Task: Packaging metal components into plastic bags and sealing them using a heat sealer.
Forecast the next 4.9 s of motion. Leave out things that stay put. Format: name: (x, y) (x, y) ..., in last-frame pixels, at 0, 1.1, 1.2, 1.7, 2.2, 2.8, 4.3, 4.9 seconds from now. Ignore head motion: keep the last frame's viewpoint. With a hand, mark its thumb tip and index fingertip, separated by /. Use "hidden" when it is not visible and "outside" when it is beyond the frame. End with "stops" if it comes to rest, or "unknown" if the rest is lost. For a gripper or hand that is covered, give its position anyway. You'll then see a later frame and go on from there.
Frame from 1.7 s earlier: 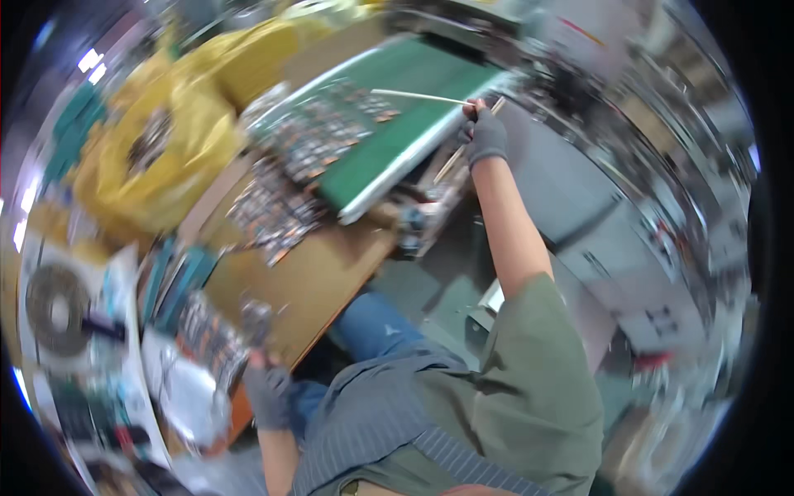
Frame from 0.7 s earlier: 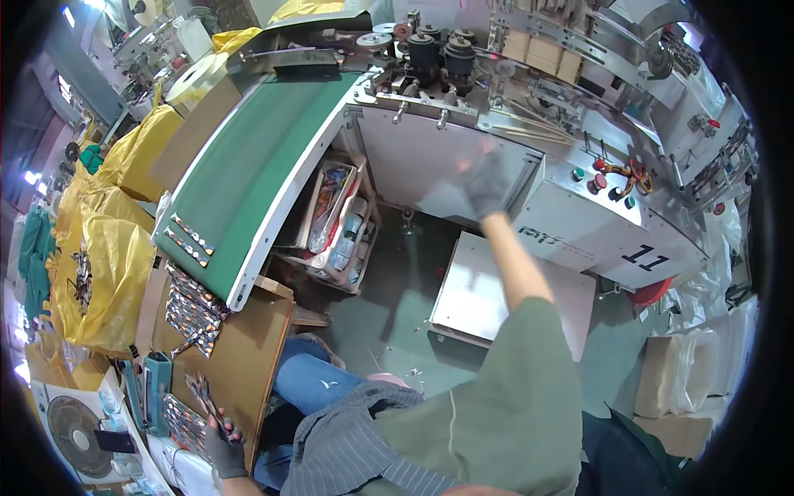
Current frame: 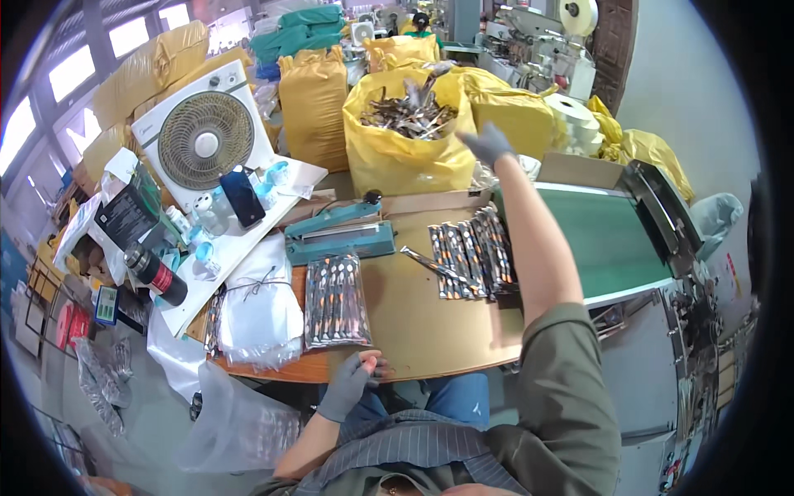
bundle of patterned stick packets: (474, 257) (401, 252) (406, 276) (414, 384) (377, 389) (399, 392) (406, 280) (355, 301)
clear plastic packing bag: hidden hidden hidden hidden (254, 321) (345, 312) (403, 290) (355, 296)
teal heat sealer: (339, 233) (339, 233) (339, 233) (339, 233) (339, 233) (339, 233) (339, 233) (326, 223)
left hand: (370, 359)/(378, 355) (394, 279)/(388, 258) (392, 300)/(390, 269) (392, 355)/(397, 342) (216, 292)/(223, 296) (384, 321)/(378, 325) (393, 254)/(398, 254) (352, 269)/(350, 263)
right hand: (455, 131)/(480, 125) (411, 277)/(429, 231) (415, 294)/(429, 227) (396, 324)/(394, 330) (343, 335)/(332, 331) (363, 325)/(351, 318) (436, 243)/(452, 222) (350, 181)/(364, 173)

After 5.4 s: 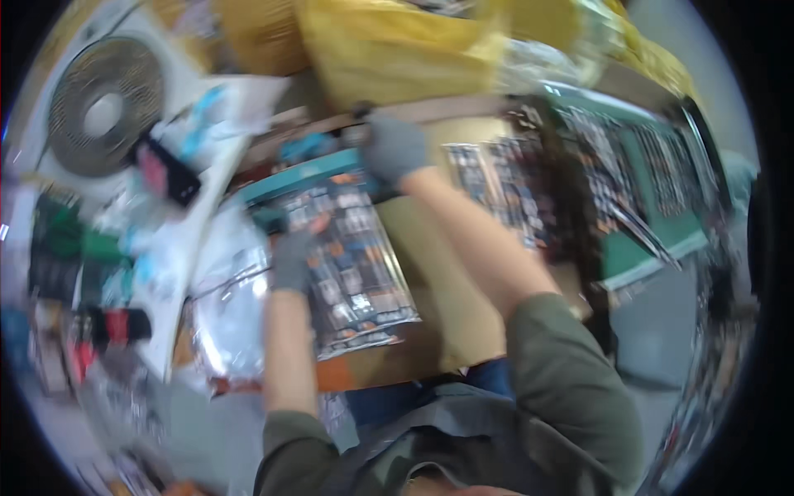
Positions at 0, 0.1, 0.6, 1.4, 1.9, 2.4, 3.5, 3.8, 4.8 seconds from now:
bundle of patterned stick packets: (354, 263) (345, 265) (346, 280) (327, 282) stops
clear plastic packing bag: (354, 260) (345, 262) (346, 276) (326, 278) stops
teal heat sealer: (304, 180) (302, 177) (338, 171) stops
strip of joined patterned packets: (639, 232) (639, 232) (624, 257) (574, 352) (527, 331) (441, 299) (138, 262) (144, 257) (152, 294)
handful of patterned stick packets: (199, 338) (199, 338) (199, 338) (199, 338) (199, 338) (199, 338) (199, 338) (199, 338) (214, 321)
left hand: (316, 221)/(312, 221) (306, 218)/(310, 216) (322, 268)/(303, 250) (484, 440)/(465, 426) (381, 391)/(388, 372) (448, 335)/(450, 327) (166, 299)/(165, 309) (164, 281)/(161, 298) (210, 317)/(210, 317)
right hand: (370, 134)/(373, 135) (360, 134)/(367, 138) (608, 257)/(630, 244) (549, 365)/(554, 352) (700, 270)/(668, 280) (469, 260)/(478, 229) (503, 328)/(500, 309) (480, 326)/(477, 314) (487, 347)/(483, 340)

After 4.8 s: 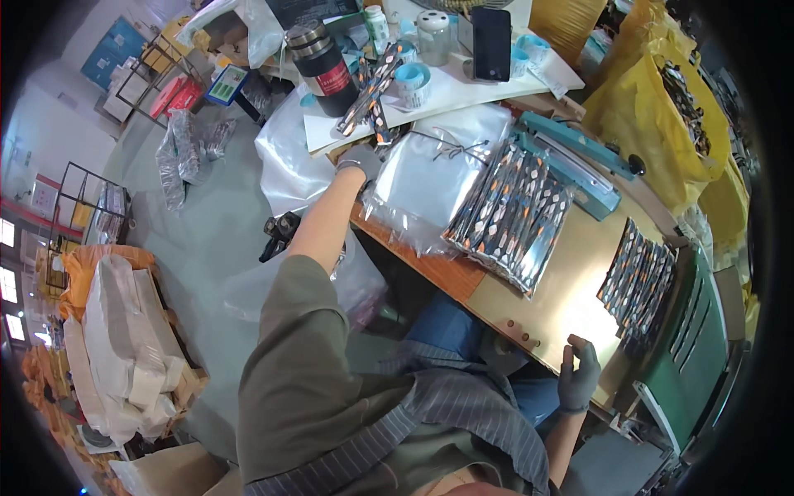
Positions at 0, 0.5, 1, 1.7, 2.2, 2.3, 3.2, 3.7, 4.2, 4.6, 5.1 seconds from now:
handful of patterned stick packets: (376, 161) (471, 224) (592, 303) (596, 280) hidden hidden hidden hidden hidden hidden hidden
bundle of patterned stick packets: (638, 280) (638, 280) (638, 280) (633, 281) (622, 266) (649, 253) (520, 369) (500, 363) (527, 378) (564, 371) (633, 307)
clear plastic packing bag: hidden hidden hidden hidden hidden hidden (418, 187) (507, 253) (582, 290) (570, 357) (627, 304)
left hand: (374, 155)/(369, 157) (452, 270)/(458, 274) (568, 312)/(563, 307) (615, 259)/(596, 248) (637, 262)/(624, 250) (639, 285)/(643, 240) (425, 193)/(414, 182) (505, 256)/(497, 250) (547, 315)/(525, 310) (573, 337)/(568, 330) (641, 263)/(627, 249)
right hand: (571, 348)/(573, 340) (545, 329)/(546, 310) (604, 309)/(598, 301) (659, 263)/(676, 276) (637, 259)/(630, 250) (650, 277)/(659, 248) (559, 306)/(548, 305) (526, 287)/(522, 263) (588, 326)/(574, 305) (594, 356)/(606, 349) (668, 315)/(671, 312)

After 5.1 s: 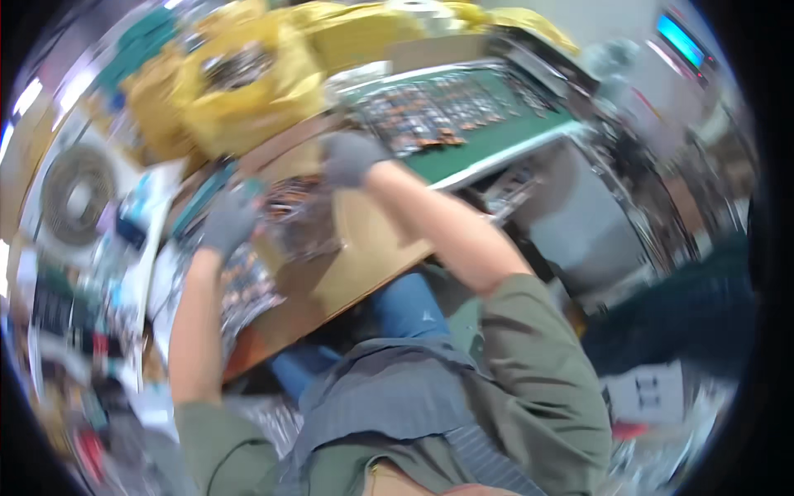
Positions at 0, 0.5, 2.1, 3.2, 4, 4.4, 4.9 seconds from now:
bundle of patterned stick packets: (298, 217) (269, 250) (265, 265) (274, 247) stops
clear plastic packing bag: (298, 221) (267, 247) (264, 263) (274, 247) stops
single patterned stick packet: hidden hidden (428, 100) (262, 231) (274, 290) (294, 305) (133, 310)
single patterned stick packet: hidden hidden (422, 104) (261, 239) (262, 301) (239, 336) (249, 390)
left hand: (259, 203)/(253, 210) (252, 201)/(258, 198) (253, 235)/(229, 230) (238, 277)/(247, 272) (264, 308)/(264, 303) (230, 294)/(241, 292) (229, 384)/(238, 378)
right hand: (326, 172)/(332, 165) (276, 221)/(289, 200) (398, 108)/(410, 105) (298, 176)/(292, 171) (276, 294)/(279, 292) (260, 256)/(261, 266) (117, 305)/(129, 313)

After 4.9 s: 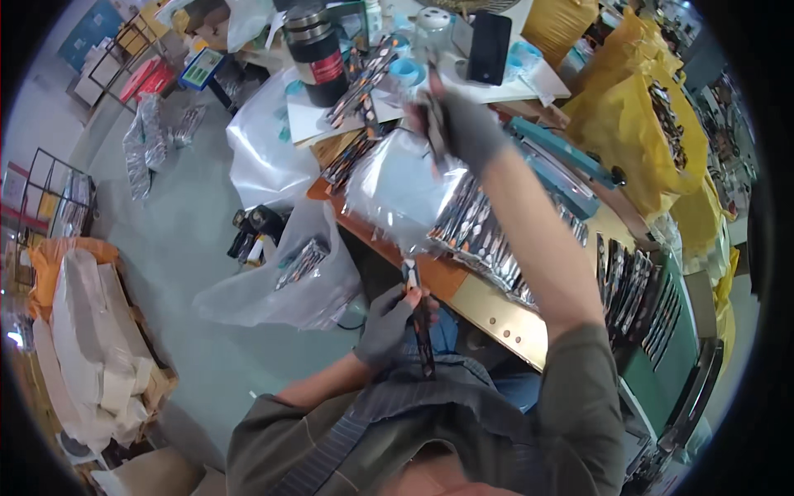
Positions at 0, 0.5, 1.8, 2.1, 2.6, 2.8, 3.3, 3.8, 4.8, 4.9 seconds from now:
teal heat sealer: (561, 167) (561, 167) (546, 160) (549, 162) (564, 169) stops
single patterned stick packet: (418, 316) (444, 279) (342, 125) hidden hidden hidden hidden hidden hidden hidden
bundle of patterned stick packets: (624, 288) (624, 288) (624, 288) (624, 288) (624, 288) (613, 284) (597, 274) (642, 311) (514, 358) (508, 360)
clear plastic packing bag: hidden hidden hidden hidden hidden hidden hidden hidden (434, 170) (457, 190)
left hand: (412, 289)/(420, 291) (456, 246)/(462, 254) (354, 145)/(348, 144) (351, 150)/(342, 153) (337, 159)/(323, 164) (412, 218)/(412, 223) (616, 258)/(590, 257) (619, 330)/(638, 278) (403, 126)/(411, 138) (440, 189)/(445, 202)
right hand: (432, 87)/(423, 104) (464, 222)/(460, 233) (594, 174)/(596, 180) (597, 180)/(611, 184) (588, 232)/(589, 229) (622, 279)/(640, 285) (612, 263)/(603, 270) (631, 334)/(659, 295) (546, 299)/(525, 264) (536, 296)/(518, 261)

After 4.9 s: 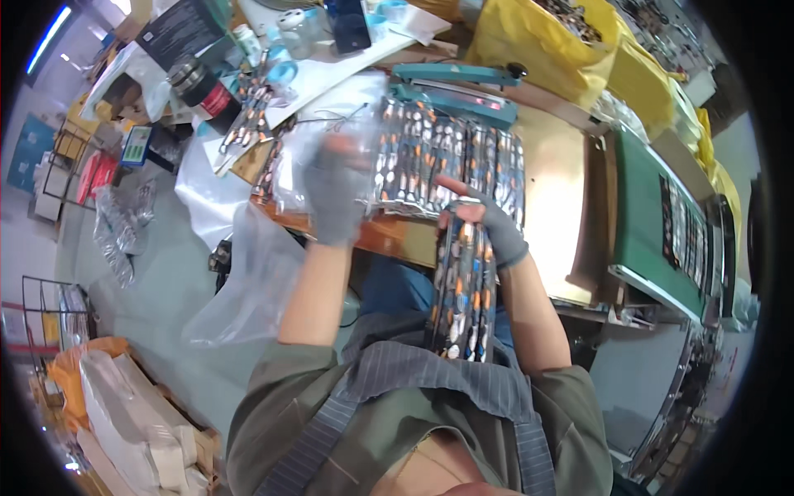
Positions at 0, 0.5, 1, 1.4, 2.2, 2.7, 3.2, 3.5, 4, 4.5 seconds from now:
teal heat sealer: (454, 92) (454, 92) (454, 92) (454, 92) (454, 92) (447, 75) (442, 81) (448, 81) stops
bundle of patterned stick packets: (490, 167) (490, 167) (490, 167) (490, 167) (490, 167) (490, 167) (490, 167) (490, 167) (492, 212) (179, 242)
clear plastic packing bag: (490, 167) (490, 167) (490, 167) (490, 167) (490, 167) (490, 167) (490, 167) (490, 167) (492, 212) (179, 242)
bundle of patterned stick packets: (463, 285) (489, 321) (554, 334) (654, 271) (536, 204) (459, 147) (459, 142) (453, 147) (324, 285) hidden
clear plastic packing bag: (341, 149) (461, 203) (513, 296) (612, 229) (515, 202) (454, 155) (449, 152) (438, 153) (341, 262) hidden
large translucent plastic sack: (254, 285) (254, 285) (254, 285) (254, 285) (254, 285) (254, 285) (254, 285) (254, 285) (254, 285) (269, 319)
left hand: (325, 155)/(335, 164) (515, 229)/(497, 228) (506, 269)/(506, 257) (577, 178)/(570, 176) (537, 193)/(526, 150) (449, 125)/(436, 131) (459, 123)/(434, 133) (451, 138)/(434, 129) (348, 236)/(345, 231) (201, 320)/(194, 323)
right hand: (459, 209)/(435, 187) (500, 216)/(486, 193) (537, 279)/(547, 274) (650, 233)/(652, 227) (558, 145)/(565, 156) (491, 62)/(498, 61) (495, 78)/(501, 84) (515, 174)/(527, 168) (524, 245)/(507, 216) (197, 252)/(197, 236)

